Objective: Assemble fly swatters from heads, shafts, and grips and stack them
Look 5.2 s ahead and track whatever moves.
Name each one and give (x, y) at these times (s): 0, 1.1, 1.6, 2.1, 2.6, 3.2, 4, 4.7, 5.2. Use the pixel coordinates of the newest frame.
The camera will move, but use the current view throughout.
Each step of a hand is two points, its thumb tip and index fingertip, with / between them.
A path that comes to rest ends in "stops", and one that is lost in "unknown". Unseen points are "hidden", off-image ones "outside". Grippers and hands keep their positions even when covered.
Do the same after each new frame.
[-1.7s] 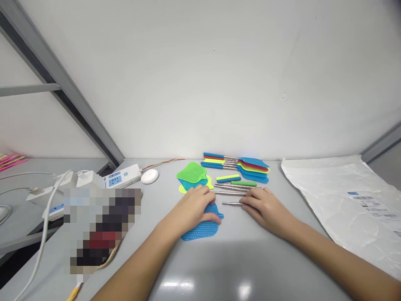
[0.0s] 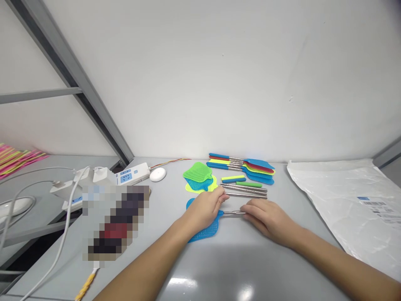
blue mesh swatter head: (203, 221) (205, 214) (213, 198) (215, 200) (215, 201) (215, 184) (203, 178) (209, 180) (204, 210)
telescopic metal shaft with blue grip: (243, 212) (241, 212) (249, 202) (251, 203) (251, 204) (251, 198) (245, 202) (253, 198) (251, 212)
left hand: (226, 196)/(223, 204) (228, 188)/(228, 193) (208, 176)/(206, 183) (213, 180)/(213, 185) (214, 181)/(214, 186) (188, 169)/(205, 175) (221, 185)/(217, 190) (213, 181)/(216, 183) (184, 164)/(207, 164)
right hand: (248, 217)/(241, 212) (247, 217)/(240, 212) (254, 207)/(248, 203) (257, 207)/(251, 204) (256, 206)/(253, 208) (254, 204)/(251, 203) (251, 208)/(254, 214) (256, 204)/(262, 210) (256, 217)/(261, 220)

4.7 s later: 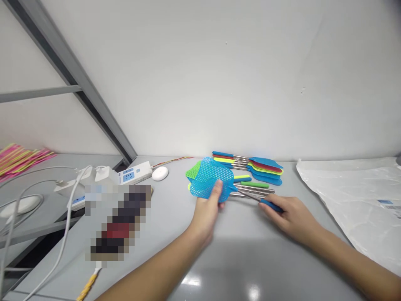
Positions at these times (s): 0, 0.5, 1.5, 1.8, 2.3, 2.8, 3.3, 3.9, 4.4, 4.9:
blue mesh swatter head: (212, 180) (206, 212) (207, 213) (208, 213) (198, 197) (196, 194) (194, 199) stops
telescopic metal shaft with blue grip: (259, 200) (257, 214) (255, 215) (254, 215) (252, 212) (250, 211) (248, 212) (248, 214) (249, 210) (251, 210)
left hand: (216, 182)/(220, 184) (185, 163)/(209, 163) (202, 170)/(213, 177) (213, 180)/(216, 186) (242, 213)/(239, 205) (233, 210)/(230, 211) (229, 214)/(227, 215) (229, 215)/(227, 216) (226, 211)/(225, 214) (233, 210)/(230, 211)
right hand: (262, 207)/(269, 213) (263, 221)/(267, 224) (260, 221)/(263, 223) (259, 221)/(262, 222) (256, 217)/(258, 219) (256, 217)/(258, 219) (256, 218)/(260, 217) (257, 220)/(261, 222) (262, 214)/(257, 210) (260, 216)/(259, 213)

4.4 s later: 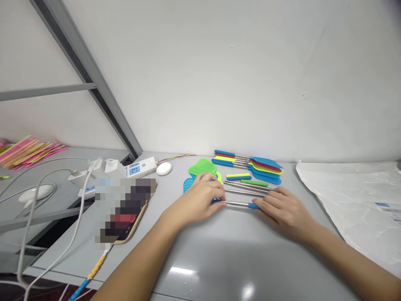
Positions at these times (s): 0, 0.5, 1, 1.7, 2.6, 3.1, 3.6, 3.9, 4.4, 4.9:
blue mesh swatter head: (193, 189) (195, 191) (202, 194) (198, 188) (189, 185) (197, 188) (200, 192) (188, 180) (180, 184) (176, 184)
left hand: (226, 204)/(225, 207) (233, 204)/(229, 205) (242, 211)/(236, 210) (235, 204)/(232, 205) (230, 197)/(227, 200) (232, 199)/(236, 201) (238, 204)/(238, 207) (221, 190)/(224, 194) (235, 202)/(238, 204) (228, 200)/(231, 205)
right hand: (260, 209)/(255, 206) (258, 211)/(258, 209) (249, 213)/(249, 213) (249, 208)/(252, 209) (253, 206)/(253, 207) (253, 206)/(250, 205) (252, 210)/(251, 213) (260, 205)/(257, 206) (253, 207)/(251, 208) (253, 207)/(252, 209)

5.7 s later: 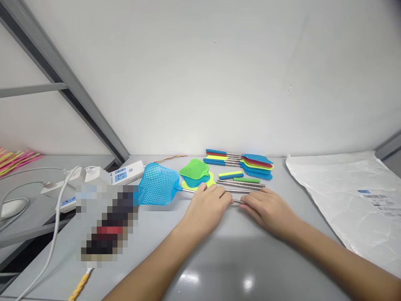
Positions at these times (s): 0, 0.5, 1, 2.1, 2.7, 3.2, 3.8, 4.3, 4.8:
blue mesh swatter head: (157, 185) (153, 188) (146, 186) (142, 185) (136, 178) (135, 176) (131, 181) (106, 161) (103, 163)
telescopic metal shaft with blue grip: (238, 202) (238, 203) (237, 204) (233, 203) (236, 198) (236, 197) (235, 194) (224, 184) (225, 181)
left hand: (227, 201)/(227, 205) (230, 198)/(223, 203) (227, 194)/(217, 201) (220, 190)/(211, 193) (227, 193)/(212, 192) (227, 195)/(217, 195) (219, 192)/(215, 195) (195, 179)/(192, 180) (195, 177)/(193, 179)
right hand: (243, 206)/(245, 208) (244, 206)/(246, 208) (245, 208)/(246, 208) (241, 207)/(245, 210) (245, 205)/(245, 204) (246, 202)/(245, 200) (251, 199)/(251, 199) (257, 194)/(256, 196) (258, 191)/(256, 192)

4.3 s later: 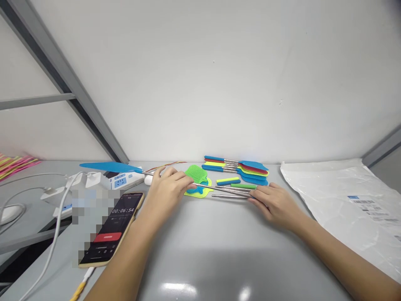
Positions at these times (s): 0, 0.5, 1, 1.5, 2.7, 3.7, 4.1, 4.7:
blue mesh swatter head: (112, 167) (109, 169) (97, 188) (97, 175) (81, 167) (67, 166) (65, 161) (58, 149)
telescopic metal shaft with blue grip: (222, 190) (223, 187) (230, 201) (225, 196) (220, 195) (198, 191) (191, 185) (172, 181)
left hand: (195, 184)/(192, 185) (195, 183)/(192, 184) (217, 199)/(222, 202) (213, 194)/(212, 197) (213, 194)/(213, 197) (215, 193)/(218, 196) (205, 188)/(208, 191) (209, 188)/(209, 188)
right hand: (253, 200)/(252, 201) (254, 196)/(253, 197) (244, 206)/(239, 202) (246, 201)/(246, 203) (245, 202)/(245, 203) (242, 201)/(248, 203) (247, 197)/(254, 201) (250, 194)/(258, 200)

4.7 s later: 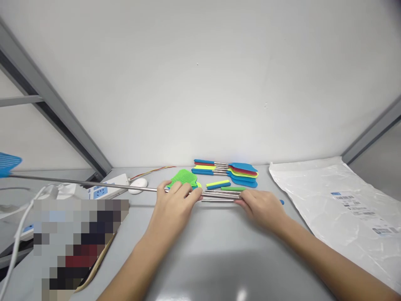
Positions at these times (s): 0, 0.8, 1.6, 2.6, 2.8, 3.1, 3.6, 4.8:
blue mesh swatter head: (7, 164) (11, 169) (2, 166) (35, 188) (28, 191) outside outside (29, 232)
telescopic metal shaft with blue grip: (157, 191) (163, 191) (165, 189) (208, 177) (208, 178) (206, 181) (194, 200) (236, 207)
left hand: (196, 195)/(196, 195) (194, 194)/(192, 195) (190, 192)/(189, 193) (155, 181)/(152, 181) (142, 177)/(143, 178) (144, 176)/(146, 176) (152, 192)/(154, 185) (188, 211)/(193, 205)
right hand: (239, 199)/(247, 204) (242, 200)/(249, 202) (242, 199)/(250, 202) (276, 175)/(280, 183) (278, 176)/(281, 181) (269, 178)/(274, 187) (268, 190)/(269, 195) (262, 203)/(266, 211)

